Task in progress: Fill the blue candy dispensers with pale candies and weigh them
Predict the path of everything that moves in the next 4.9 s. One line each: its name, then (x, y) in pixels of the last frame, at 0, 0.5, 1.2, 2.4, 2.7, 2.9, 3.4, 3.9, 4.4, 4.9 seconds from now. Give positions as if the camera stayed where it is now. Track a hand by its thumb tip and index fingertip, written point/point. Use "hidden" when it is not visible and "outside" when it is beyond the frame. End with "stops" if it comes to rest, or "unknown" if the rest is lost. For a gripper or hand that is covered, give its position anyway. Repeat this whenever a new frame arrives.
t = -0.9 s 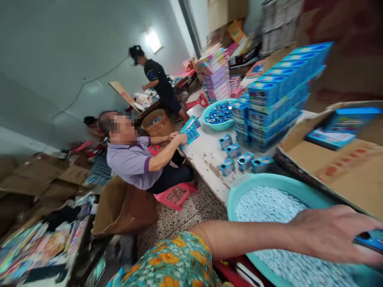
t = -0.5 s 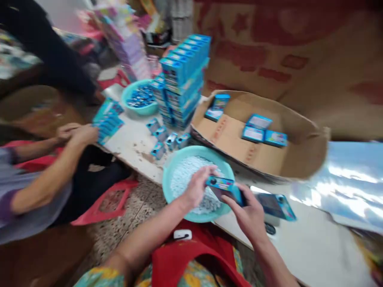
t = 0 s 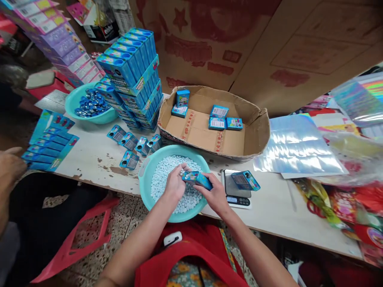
blue candy dispenser: (197, 179) (203, 190) (248, 214) (248, 180) (248, 180) (248, 180) (249, 179) (205, 178) (184, 170) (131, 172)
blue candy dispenser: (245, 181) (245, 181) (245, 181) (139, 169) (112, 165) stops
left hand: (182, 163)/(185, 164) (188, 165)/(185, 166) (233, 176)/(240, 169) unknown
right hand: (196, 185)/(200, 176) (207, 201)/(211, 187) (252, 220)/(255, 211) (276, 213)/(270, 209) (278, 216)/(270, 212) (279, 217)/(272, 214) (250, 181)/(255, 178) (203, 183)/(206, 173) (195, 169)/(199, 150) unknown

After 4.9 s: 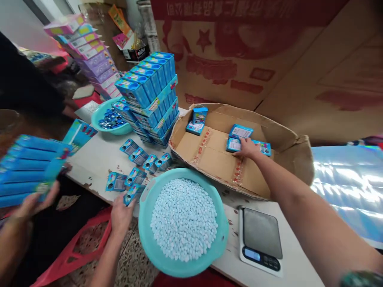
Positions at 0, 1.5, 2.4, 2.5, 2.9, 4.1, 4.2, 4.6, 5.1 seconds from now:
blue candy dispenser: hidden (223, 227) (192, 218) (194, 215) (195, 212) (197, 215) (198, 216) (203, 217) (219, 220)
left hand: (133, 197)/(127, 192) (197, 216)/(194, 209) (183, 197)/(181, 195) (185, 195)/(180, 196) (188, 191)/(185, 194) (194, 193)/(195, 199) (193, 192)/(195, 199) (189, 185)/(192, 190) (200, 215)/(198, 209)

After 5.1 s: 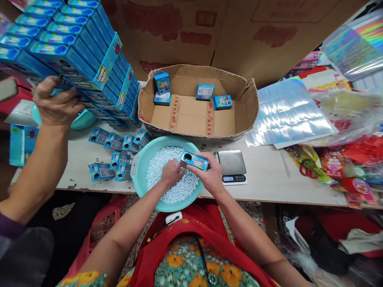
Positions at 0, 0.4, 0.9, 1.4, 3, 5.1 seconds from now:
blue candy dispenser: (194, 161) (183, 166) (179, 168) (182, 169) (238, 160) (238, 160)
blue candy dispenser: (223, 102) (223, 102) (223, 102) (223, 102) (230, 96) (197, 167)
left hand: (185, 168)/(182, 166) (162, 155)/(163, 158) (161, 148)/(162, 154) (159, 145)/(165, 155) (236, 98)/(231, 98) unknown
right hand: (189, 167)/(194, 156) (179, 171)/(182, 162) (173, 176)/(176, 166) (175, 174)/(178, 164) (253, 159)/(266, 149) (192, 173)/(197, 164)

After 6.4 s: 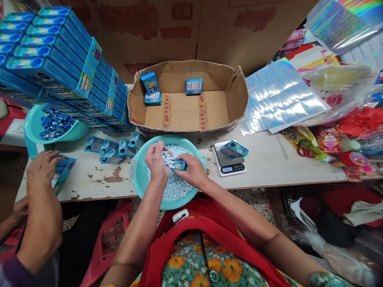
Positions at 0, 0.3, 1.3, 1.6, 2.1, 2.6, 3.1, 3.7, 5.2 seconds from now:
blue candy dispenser: (177, 165) (180, 165) (188, 157) (183, 163) (175, 170) (177, 168) (177, 164) (184, 164) (219, 178)
left hand: (162, 142)/(163, 148) (163, 143)/(164, 149) (183, 166)/(181, 165) (164, 159)/(165, 162) (153, 148)/(152, 149) (156, 145)/(160, 152) (158, 148)/(161, 151) (169, 155)/(170, 156) (173, 158)/(171, 164)
right hand: (176, 169)/(176, 161) (177, 168)/(177, 159) (186, 161)/(189, 151) (178, 166)/(181, 158) (172, 173)/(172, 165) (173, 170)/(174, 163) (173, 167)/(175, 158) (181, 170)/(184, 159) (221, 182)/(226, 172)

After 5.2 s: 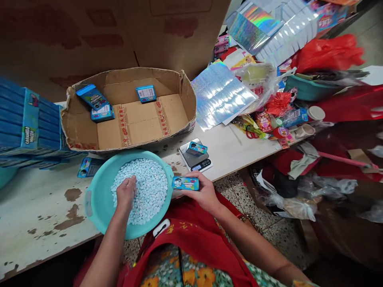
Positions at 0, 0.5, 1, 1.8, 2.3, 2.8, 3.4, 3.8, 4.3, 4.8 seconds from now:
blue candy dispenser: (197, 148) (197, 148) (197, 148) (197, 148) (200, 149) (56, 221) (64, 208) stops
blue candy dispenser: (186, 183) (203, 180) (214, 175) (221, 178) (218, 177) (198, 153) (197, 154) (197, 154) (186, 156) (162, 172)
left hand: (135, 177)/(135, 184) (148, 163)/(146, 168) (196, 143)/(200, 144) (194, 136)/(193, 133) (198, 152)/(201, 146) (67, 215)/(43, 230) unknown
right hand: (181, 192)/(185, 179) (203, 182)/(205, 174) (215, 174)/(218, 168) (221, 177)/(224, 171) (217, 178)/(220, 172) (196, 154)/(201, 147) (225, 167)/(224, 164) (224, 167)/(225, 164) (185, 161)/(185, 152) (160, 180)/(155, 170)

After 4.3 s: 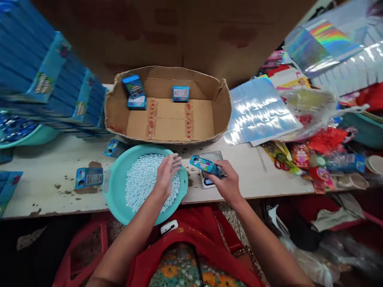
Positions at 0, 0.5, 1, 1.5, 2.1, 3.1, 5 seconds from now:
blue candy dispenser: (205, 166) (178, 174) (212, 167) (217, 163) (217, 163) (217, 163) (53, 189)
left hand: (172, 156)/(178, 156) (153, 164)/(157, 165) (155, 161)/(158, 163) (153, 161)/(156, 163) (165, 170)/(165, 168) (222, 161)/(226, 159) (63, 190)/(57, 189)
right hand: (206, 172)/(209, 164) (176, 183)/(174, 172) (213, 174)/(218, 167) (237, 176)/(239, 169) (242, 193)/(243, 189) (247, 193)/(246, 190) (173, 102)/(176, 93)

